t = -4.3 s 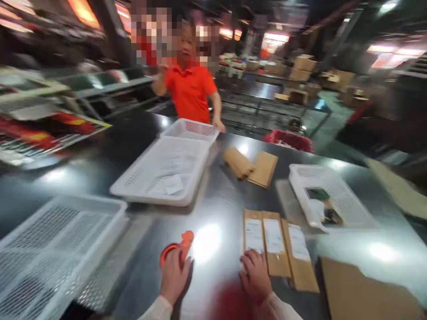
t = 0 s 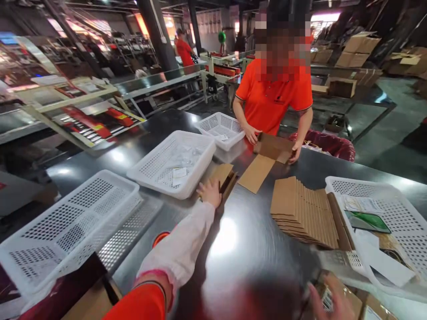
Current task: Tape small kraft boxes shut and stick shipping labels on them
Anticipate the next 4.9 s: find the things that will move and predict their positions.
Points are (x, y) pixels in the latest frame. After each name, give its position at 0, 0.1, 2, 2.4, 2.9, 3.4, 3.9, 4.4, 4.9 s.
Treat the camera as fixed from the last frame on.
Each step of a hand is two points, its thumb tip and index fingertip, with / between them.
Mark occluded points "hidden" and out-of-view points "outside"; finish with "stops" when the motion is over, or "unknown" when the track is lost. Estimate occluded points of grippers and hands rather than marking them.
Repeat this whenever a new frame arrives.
orange tape dispenser: (160, 239) hidden outside outside outside outside outside outside outside
small kraft box: (223, 182) (223, 186) (205, 289) (201, 302) outside (208, 289) (209, 292) (192, 318) (207, 300)
left hand: (222, 195)/(218, 179) (217, 196)/(216, 181) outside outside outside outside outside/(197, 309) unknown
right hand: (307, 285)/(316, 274) (285, 263)/(287, 251) (208, 270)/(203, 261) outside/(185, 297) outside/(171, 316) (191, 278)/(188, 286) (220, 312)/(201, 272) (212, 309)/(194, 281) outside/(217, 288)

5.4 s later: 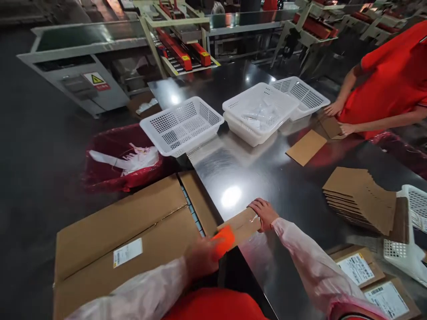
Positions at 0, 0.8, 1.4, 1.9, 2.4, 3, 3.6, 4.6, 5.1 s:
orange tape dispenser: (223, 242) (218, 232) (227, 232) (237, 232) (235, 213) (243, 229) (231, 236) (221, 243) (203, 251)
small kraft box: (240, 228) (241, 222) (249, 154) stops
small kraft box: (330, 127) (330, 127) (305, 179) (278, 200) (255, 221) (251, 223) (254, 218) (251, 222) (238, 227)
right hand: (258, 227)/(246, 205) (262, 227)/(250, 203) (286, 182)/(294, 171) (265, 222)/(262, 201) (262, 230)/(255, 206) (262, 228)/(256, 203) (246, 218)/(256, 204) (236, 225)/(246, 208) (230, 225)/(237, 211)

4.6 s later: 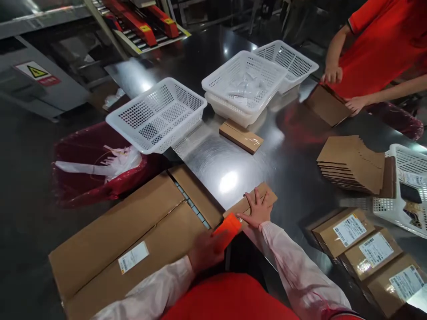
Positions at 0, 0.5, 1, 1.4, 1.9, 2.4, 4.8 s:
orange tape dispenser: (225, 232) (209, 243) (267, 199) (265, 201) (213, 234) (268, 203) hidden
small kraft box: (252, 206) (240, 215) (263, 200) (259, 200) (242, 212) (253, 200) (237, 157)
left hand: (213, 253)/(222, 237) (203, 259)/(213, 243) (268, 212)/(271, 198) (263, 216)/(265, 202) (205, 252)/(215, 235) (260, 220)/(264, 205) unknown
right hand: (238, 212)/(246, 193) (232, 213)/(237, 198) (279, 194)/(282, 182) (270, 205)/(257, 186) (265, 208)/(250, 191) (271, 217)/(275, 194) (244, 163)/(248, 145)

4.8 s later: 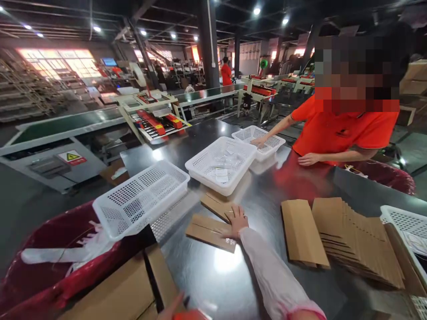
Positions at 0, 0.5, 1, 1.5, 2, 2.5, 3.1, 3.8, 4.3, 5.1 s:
orange tape dispenser: hidden (209, 318) outside outside outside outside outside outside outside outside
small kraft box: (219, 207) (260, 221) stops
small kraft box: (211, 233) (244, 210) stops
small kraft box: (304, 232) (305, 236) (274, 315) outside outside outside outside outside outside outside
right hand: (219, 241)/(225, 214) (266, 224)/(283, 218) outside/(272, 312) outside outside outside outside outside/(240, 315) outside/(231, 318) outside/(291, 303)

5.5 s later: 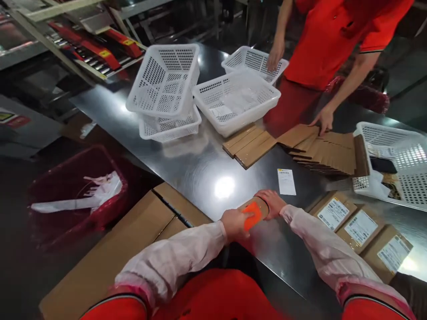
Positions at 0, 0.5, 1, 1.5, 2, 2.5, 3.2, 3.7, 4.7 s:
orange tape dispenser: (251, 215) (209, 245) (255, 219) (207, 244) (201, 249) (194, 217) (183, 171) stops
small kraft box: (256, 149) (256, 149) (256, 149) (256, 149) (256, 149) (256, 149) (250, 184) (254, 182) (254, 182)
small kraft box: (243, 140) (243, 140) (243, 140) (243, 140) (243, 140) (243, 140) (231, 173) (236, 175) (236, 175)
small kraft box: (252, 211) (235, 225) (242, 219) (241, 226) (242, 228) (278, 198) (277, 186) stops
white shipping labels: (286, 181) (286, 181) (286, 181) (286, 181) (286, 181) (286, 181) (290, 186) (298, 202) (297, 227)
left hand: (243, 233)/(251, 216) (197, 262)/(207, 248) (251, 236)/(260, 220) (196, 261)/(212, 242) (198, 264)/(202, 254) unknown
right hand: (264, 218)/(254, 196) (258, 220)/(248, 197) (282, 224)/(288, 196) (268, 224)/(254, 204) (268, 224)/(254, 204) (274, 216)/(286, 204) (289, 185)/(299, 185) (311, 198)/(305, 203) (326, 210)/(311, 210)

